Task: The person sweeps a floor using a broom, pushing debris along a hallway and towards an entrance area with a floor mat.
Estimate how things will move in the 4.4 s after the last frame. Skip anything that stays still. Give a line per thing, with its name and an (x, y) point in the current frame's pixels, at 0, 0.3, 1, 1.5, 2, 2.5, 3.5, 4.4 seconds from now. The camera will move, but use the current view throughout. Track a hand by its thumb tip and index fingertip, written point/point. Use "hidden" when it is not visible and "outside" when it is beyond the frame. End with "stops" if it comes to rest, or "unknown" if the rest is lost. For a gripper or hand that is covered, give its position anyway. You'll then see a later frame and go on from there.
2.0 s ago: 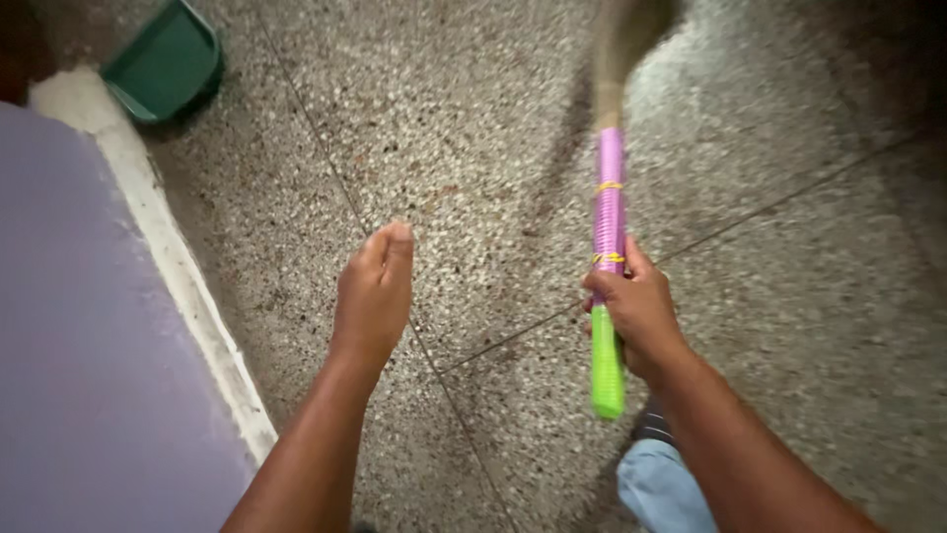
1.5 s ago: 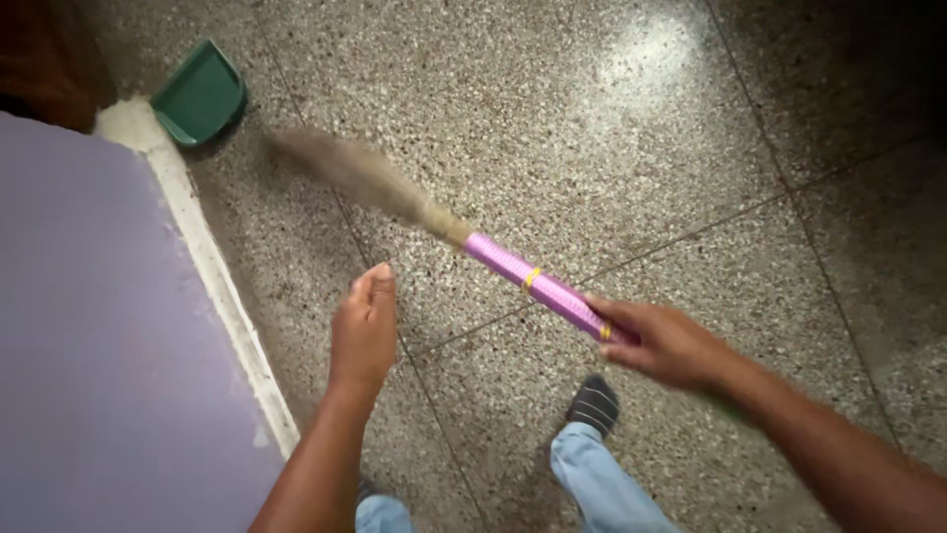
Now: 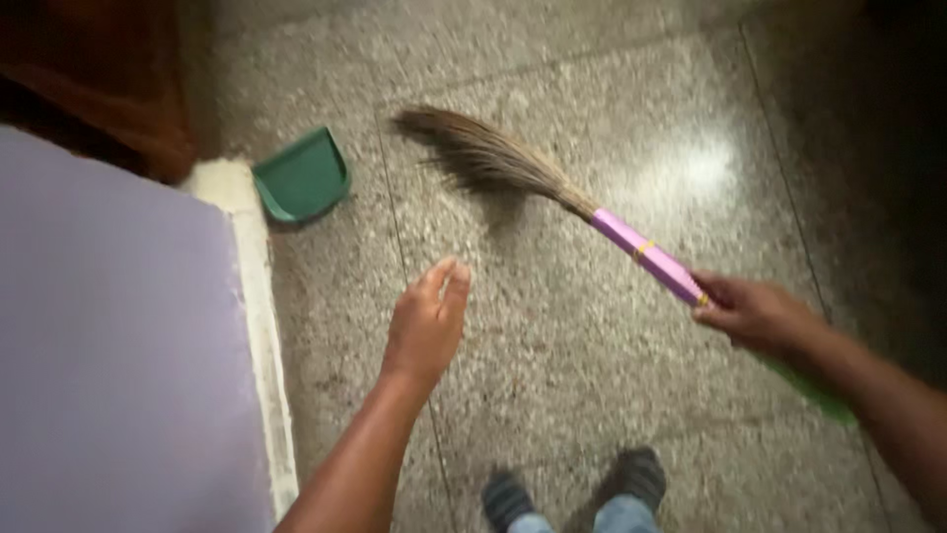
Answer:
grass broom with pink and green handle: (607, 224) (596, 228) (586, 108) (535, 90) (453, 172) (445, 97) (416, 67) outside
green plastic dustpan: (303, 178) (303, 178) (303, 178) (303, 178) (280, 241) (290, 280) stops
left hand: (463, 272)/(449, 264) (463, 227)/(445, 219) (498, 151)/(469, 156) (479, 142)/(451, 140) (416, 140)/(396, 144) (393, 134)/(374, 138) (334, 74)/(308, 92) outside/(289, 18)
right hand: (684, 319)/(681, 274) (741, 306)/(717, 263) (705, 174)/(683, 150) (637, 169)/(617, 140) (578, 157)/(541, 165) (576, 99)/(528, 89) (523, 45)/(511, 42) outside

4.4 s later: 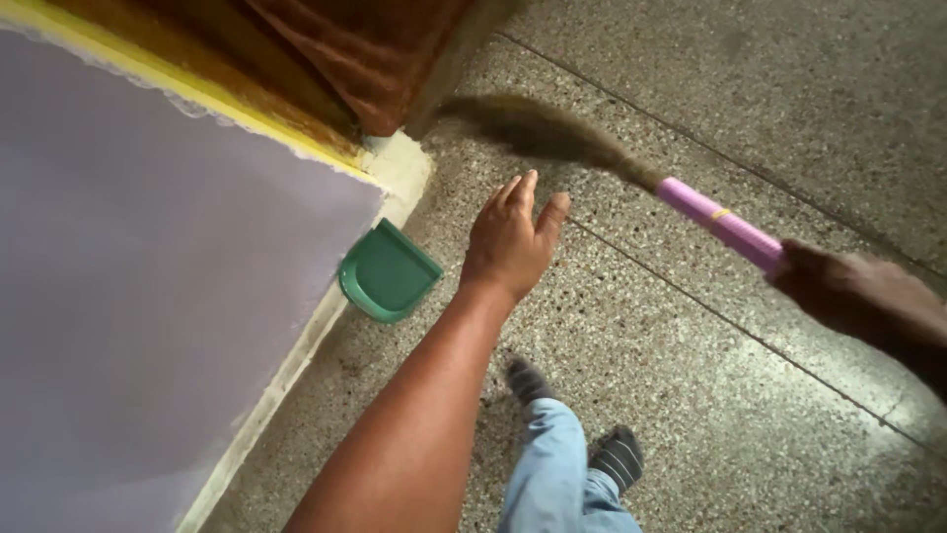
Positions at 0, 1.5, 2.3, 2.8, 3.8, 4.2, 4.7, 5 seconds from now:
grass broom with pink and green handle: (678, 194) (593, 198) (616, 129) outside (893, 74) (877, 98) outside outside
left hand: (565, 200)/(528, 171) (552, 144)/(521, 128) (608, 66)/(575, 57) outside (725, 19)/(688, 1) (781, 61)/(744, 37) (869, 98)/(818, 69) (908, 107)/(852, 78)
right hand: (774, 287)/(765, 259) (717, 232)/(695, 200) (711, 182)/(699, 162) (745, 68)/(754, 52) (847, 171)/(840, 181) (861, 253)/(879, 233) outside outside

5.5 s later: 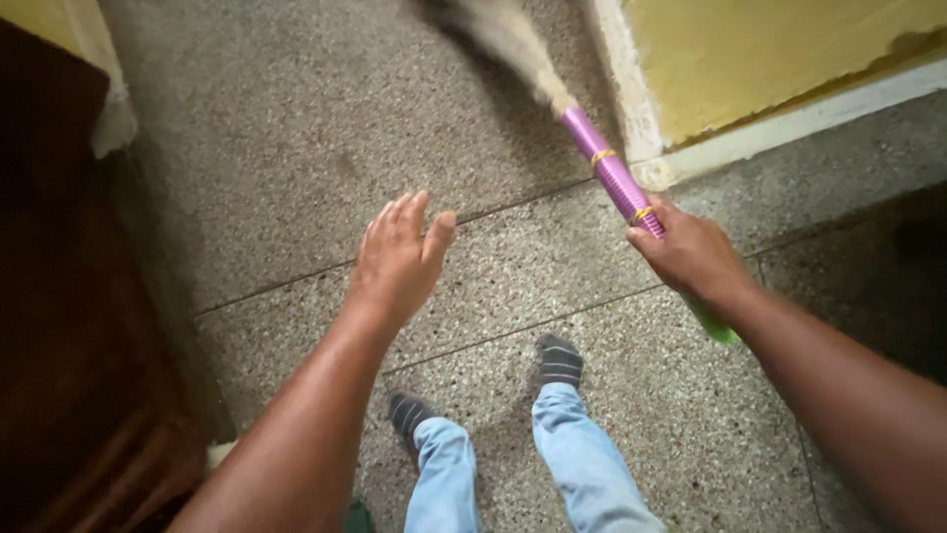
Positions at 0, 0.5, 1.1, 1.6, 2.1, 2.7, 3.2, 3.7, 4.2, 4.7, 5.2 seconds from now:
grass broom with pink and green handle: (577, 124) (525, 199) (423, 213) (294, 54) (375, 99) outside outside outside outside outside outside
left hand: (450, 219)/(419, 190) (364, 247)/(336, 205) (176, 196)/(171, 166) (90, 83)/(103, 72) (127, 4)/(146, 2) outside outside outside outside outside outside
right hand: (630, 238)/(641, 203) (586, 318)/(599, 266) (295, 255)/(330, 264) (235, 142)/(256, 157) (303, 108)/(310, 125) (241, 18)/(275, 38) outside outside outside outside outside

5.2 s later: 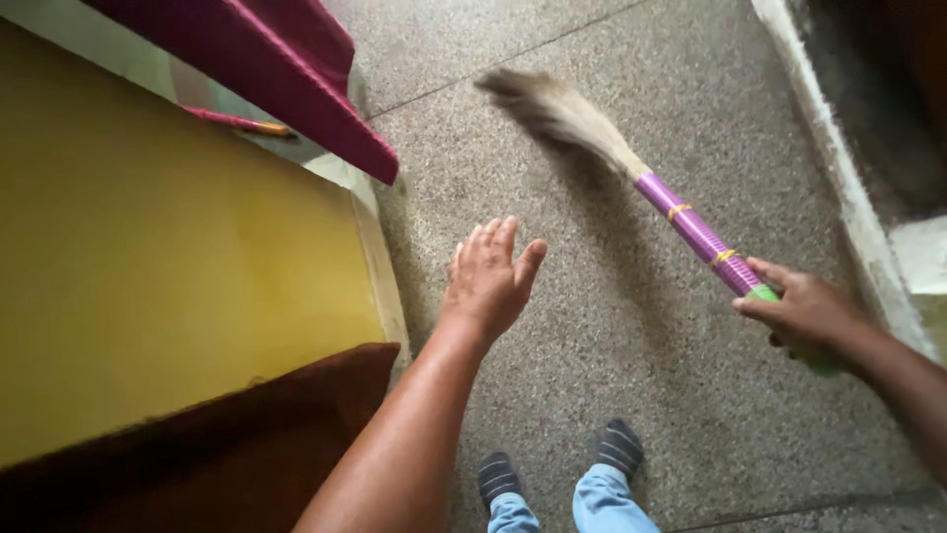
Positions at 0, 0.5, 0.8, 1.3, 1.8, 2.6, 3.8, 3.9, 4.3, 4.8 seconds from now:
grass broom with pink and green handle: (656, 190) (555, 217) (588, 194) (592, 139) (581, 172) (577, 197) (542, 12) (524, 4) (539, 25) outside
left hand: (543, 245)/(510, 216) (523, 210)/(487, 186) (496, 205)/(466, 178) (426, 162)/(400, 148) (403, 160)/(377, 155) (400, 157)/(379, 154) (405, 73)/(386, 77) (419, 55)/(398, 60) (436, 9)/(416, 19) outside
right hand: (741, 313)/(753, 262) (727, 267)/(708, 219) (730, 228)/(726, 196) (709, 215)/(727, 197) (692, 243)/(713, 228) (707, 245)/(720, 222) (619, 101)/(634, 102) (612, 99)/(632, 85) (625, 71)/(645, 66) (542, 24)/(562, 31)

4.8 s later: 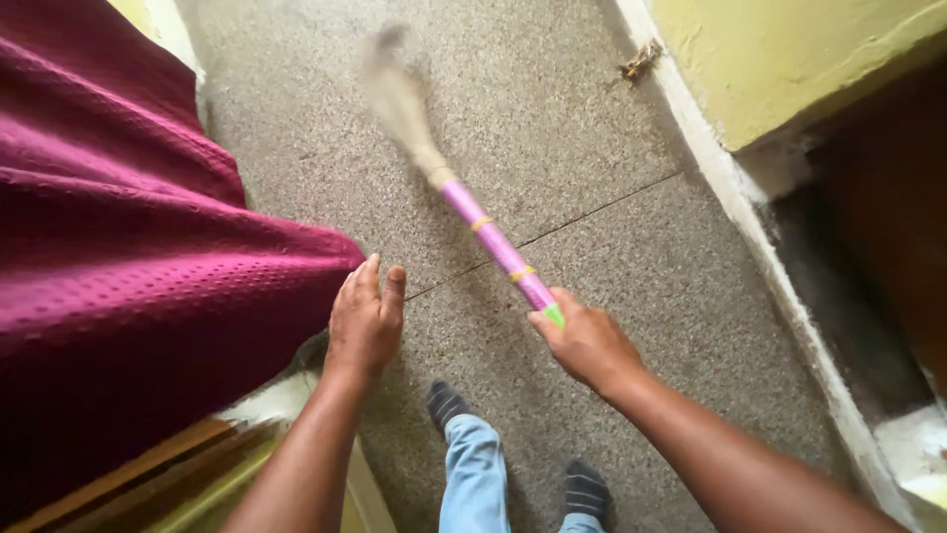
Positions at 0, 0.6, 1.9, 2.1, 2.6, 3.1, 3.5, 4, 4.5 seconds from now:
grass broom with pink and green handle: (457, 195) (487, 137) (402, 103) (459, 62) (396, 4) (400, 8) outside outside outside
left hand: (398, 272)/(370, 257) (336, 210)/(315, 197) (316, 89)/(285, 91) (305, 64)/(269, 65) outside outside outside outside outside
right hand: (543, 316)/(558, 302) (540, 233)/(555, 248) (500, 154)/(512, 146) (541, 128)/(556, 122) (471, 107)/(495, 103) (453, 82)/(477, 83) (425, 46)/(451, 55) (395, 21)/(416, 24) outside

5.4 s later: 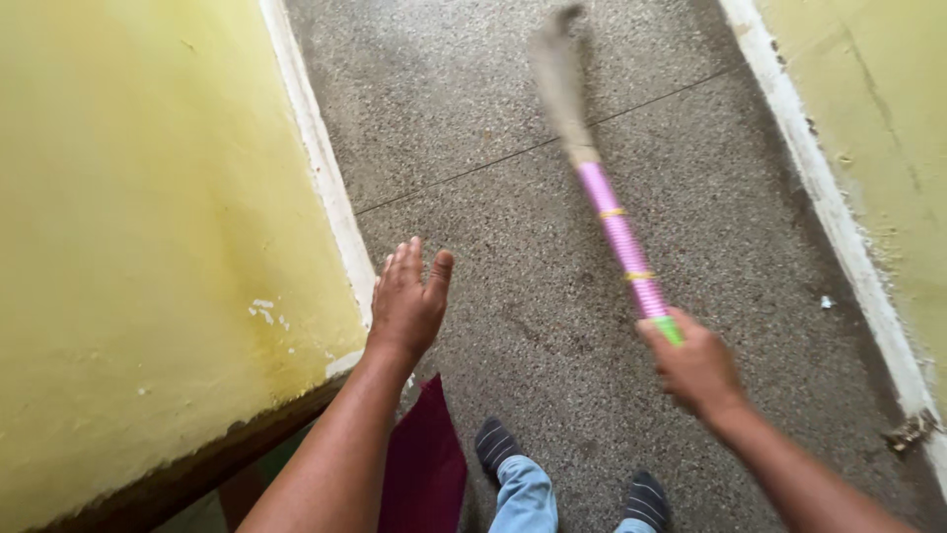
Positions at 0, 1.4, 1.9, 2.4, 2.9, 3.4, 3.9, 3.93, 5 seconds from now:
grass broom with pink and green handle: (595, 181) (440, 140) outside (414, 24) outside outside outside outside outside
left hand: (448, 256)/(411, 238) (397, 91)/(359, 97) (357, 47)/(332, 59) (336, 7)/(314, 20) outside outside outside outside outside
right hand: (647, 327)/(659, 313) (537, 189)/(549, 183) (573, 94)/(582, 113) (485, 90)/(502, 92) outside/(463, 10) outside outside outside outside

